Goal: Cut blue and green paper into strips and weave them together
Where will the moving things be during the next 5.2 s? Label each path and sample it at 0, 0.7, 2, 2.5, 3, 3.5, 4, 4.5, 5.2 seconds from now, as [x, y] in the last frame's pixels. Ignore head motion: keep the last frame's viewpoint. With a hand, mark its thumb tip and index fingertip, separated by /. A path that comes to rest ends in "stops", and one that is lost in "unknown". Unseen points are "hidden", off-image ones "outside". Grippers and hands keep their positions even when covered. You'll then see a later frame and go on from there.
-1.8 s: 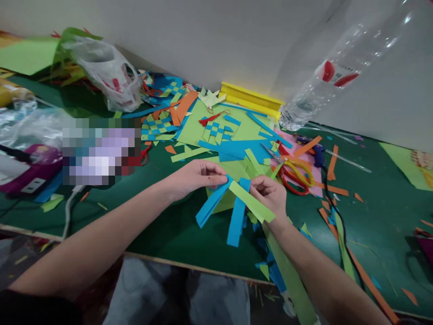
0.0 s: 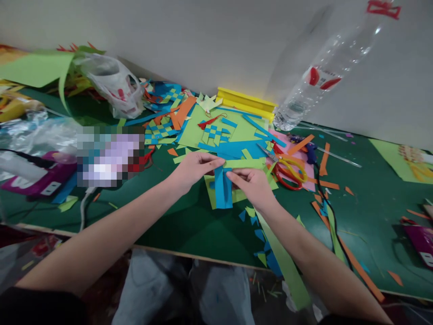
woven piece of blue and green paper strips: [225, 178] [223, 184] [223, 183] [224, 181] [221, 180] [208, 164] [209, 164] [209, 164] [212, 175]
folded blue paper strip: hidden hidden hidden hidden hidden [230, 183] [231, 178] [251, 159] [249, 176]
left hand: [228, 162]/[225, 165] [225, 172]/[221, 181] [225, 171]/[226, 170] [226, 171]/[226, 172] [223, 167]/[221, 172] [203, 146]/[202, 149] [206, 148]/[205, 151] [206, 149]/[205, 151] [215, 158]/[212, 161]
right hand: [224, 176]/[223, 173] [223, 182]/[221, 185] [233, 175]/[236, 174] [236, 174]/[237, 174] [238, 172]/[238, 174] [232, 189]/[233, 174] [236, 179]/[233, 175] [254, 161]/[253, 157] [254, 161]/[255, 155]

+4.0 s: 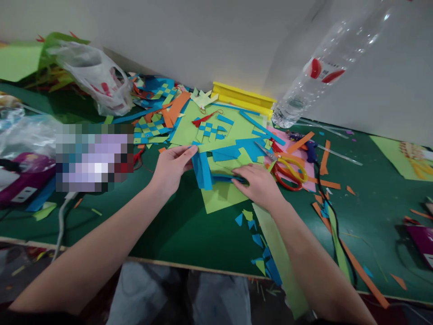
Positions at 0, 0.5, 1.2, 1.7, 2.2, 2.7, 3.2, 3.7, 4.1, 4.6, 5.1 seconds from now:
woven piece of blue and green paper strips: [203, 164] [203, 164] [206, 177] [206, 178] [205, 179] [206, 180] [206, 181] [211, 190] [215, 194] [217, 183] [221, 186]
folded blue paper strip: [227, 179] [248, 158] [246, 177] [244, 177] [244, 178] [242, 179] [245, 179] [232, 189] [227, 198] [227, 185] [230, 187]
left hand: [198, 148]/[198, 150] [199, 148]/[198, 150] [209, 158]/[206, 161] [211, 160]/[208, 162] [211, 160]/[208, 163] [211, 161]/[207, 165] [213, 162]/[208, 166] [220, 173]/[217, 176] [221, 175]/[219, 179] [218, 164]/[215, 169] [220, 168]/[219, 170]
right hand: [233, 180]/[229, 176] [252, 161]/[250, 156] [251, 161]/[252, 154] [250, 164]/[251, 155] [249, 164]/[252, 155] [248, 165]/[251, 155] [251, 162]/[254, 154] [241, 170]/[240, 160] [233, 180]/[227, 170] [235, 168]/[234, 164] [232, 173]/[232, 175]

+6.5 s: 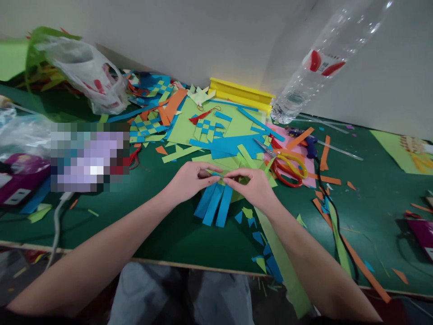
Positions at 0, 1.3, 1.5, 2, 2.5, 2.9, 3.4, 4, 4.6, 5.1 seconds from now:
woven piece of blue and green paper strips: [216, 197] [217, 199] [218, 200] [218, 200] [223, 215] [222, 215] [220, 213] [222, 204] [239, 208] [225, 190]
folded blue paper strip: [225, 204] [225, 205] [226, 207] [227, 207] [235, 220] [232, 222] [232, 219] [233, 213] [252, 218] [238, 201]
folded green paper strip: hidden hidden hidden hidden hidden hidden hidden [186, 186] [161, 138] [170, 158]
left hand: [222, 179]/[221, 175] [224, 182]/[224, 176] [224, 183]/[225, 173] [224, 187]/[225, 176] [211, 167]/[212, 163] [211, 157]/[214, 153] [241, 161]/[248, 161] [192, 143]/[199, 145] [202, 144]/[197, 133] [203, 170]/[192, 143]
right hand: [224, 179]/[223, 181] [223, 181]/[222, 181] [224, 181]/[222, 182] [222, 182]/[223, 182] [222, 194]/[221, 194] [217, 198]/[215, 199] [218, 194]/[216, 193] [224, 189]/[222, 187] [243, 183]/[242, 180] [229, 174]/[229, 176]

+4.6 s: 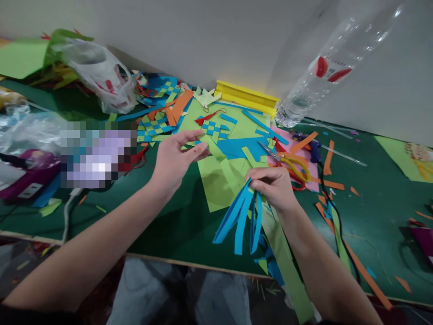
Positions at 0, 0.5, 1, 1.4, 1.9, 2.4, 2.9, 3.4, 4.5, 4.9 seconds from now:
woven piece of blue and green paper strips: [244, 209] [229, 191] [226, 192] [219, 183] [216, 180] [214, 183] [215, 182] [215, 180] [216, 180] [219, 182]
folded blue paper strip: [256, 219] [241, 203] [238, 200] [230, 189] [229, 184] [223, 184] [226, 185] [222, 182] [224, 183] [227, 183]
folded green paper strip: [169, 138] [177, 158] [194, 159] [189, 159] [192, 158] [194, 160] [191, 160] [193, 159] [191, 163] [187, 172]
left hand: [209, 145]/[204, 134] [208, 171]/[198, 144] [204, 171]/[202, 151] [197, 171]/[195, 148] [202, 170]/[205, 168] [207, 172]/[198, 183] [206, 175]/[189, 184] [206, 180]/[192, 190] [204, 171]/[202, 173] [208, 169]/[202, 174]
right hand: [248, 184]/[247, 181] [234, 175]/[233, 177] [224, 175]/[226, 176] [214, 166]/[216, 168] [231, 173]/[242, 184] [224, 191]/[229, 198] [231, 187]/[241, 196] [220, 203]/[220, 207] [234, 191]/[231, 170] [233, 190]/[232, 171]

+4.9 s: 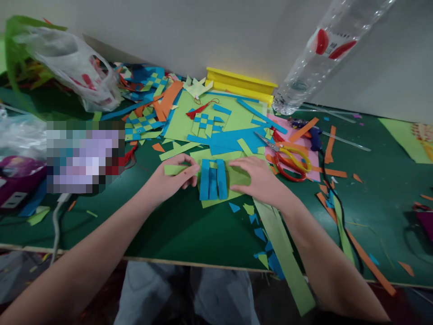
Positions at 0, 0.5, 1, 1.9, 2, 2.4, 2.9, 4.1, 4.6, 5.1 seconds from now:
woven piece of blue and green paper strips: [214, 178] [217, 176] [216, 176] [214, 183] [213, 183] [213, 183] [215, 184] [216, 181] [218, 187] [218, 186]
folded green paper strip: [178, 170] [182, 168] [197, 166] [201, 168] [201, 168] [202, 168] [198, 168] [189, 168] [216, 170] [220, 171]
left hand: [200, 166]/[195, 172] [200, 169]/[197, 170] [209, 176]/[208, 156] [208, 177]/[208, 160] [207, 176]/[208, 160] [208, 175]/[209, 161] [207, 175]/[208, 162] [204, 176]/[206, 164] [209, 184]/[210, 175] [209, 184]/[213, 173]
right hand: [229, 185]/[228, 165] [236, 176]/[230, 164] [224, 181]/[234, 189] [230, 179]/[240, 186] [234, 174]/[237, 171] [229, 177]/[225, 170] [231, 169]/[226, 165] [234, 174]/[230, 169] [225, 180]/[235, 185] [224, 186]/[236, 196]

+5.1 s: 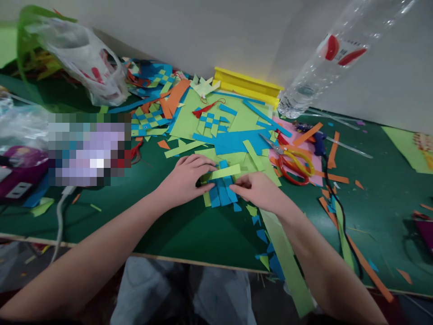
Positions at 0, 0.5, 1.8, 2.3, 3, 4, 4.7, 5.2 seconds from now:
woven piece of blue and green paper strips: [223, 186] [224, 186] [223, 187] [225, 186] [224, 187] [212, 180] [214, 178] [219, 179]
folded blue paper strip: [230, 187] [232, 185] [232, 188] [234, 185] [234, 185] [222, 181] [222, 180] [227, 180]
folded green paper strip: [225, 172] [227, 173] [228, 175] [230, 175] [214, 168] [186, 154] [184, 156] [181, 164]
left hand: [214, 184]/[218, 173] [214, 183]/[217, 171] [214, 183]/[216, 171] [216, 182]/[217, 175] [216, 179]/[218, 164] [198, 158]/[199, 157] [197, 161]/[200, 163] [203, 164]/[202, 163]
right hand: [229, 186]/[240, 197] [238, 175]/[243, 181] [237, 184]/[231, 164] [240, 177]/[231, 164] [247, 183]/[234, 153] [227, 194]/[218, 179] [237, 177]/[226, 177] [233, 179]/[228, 175]

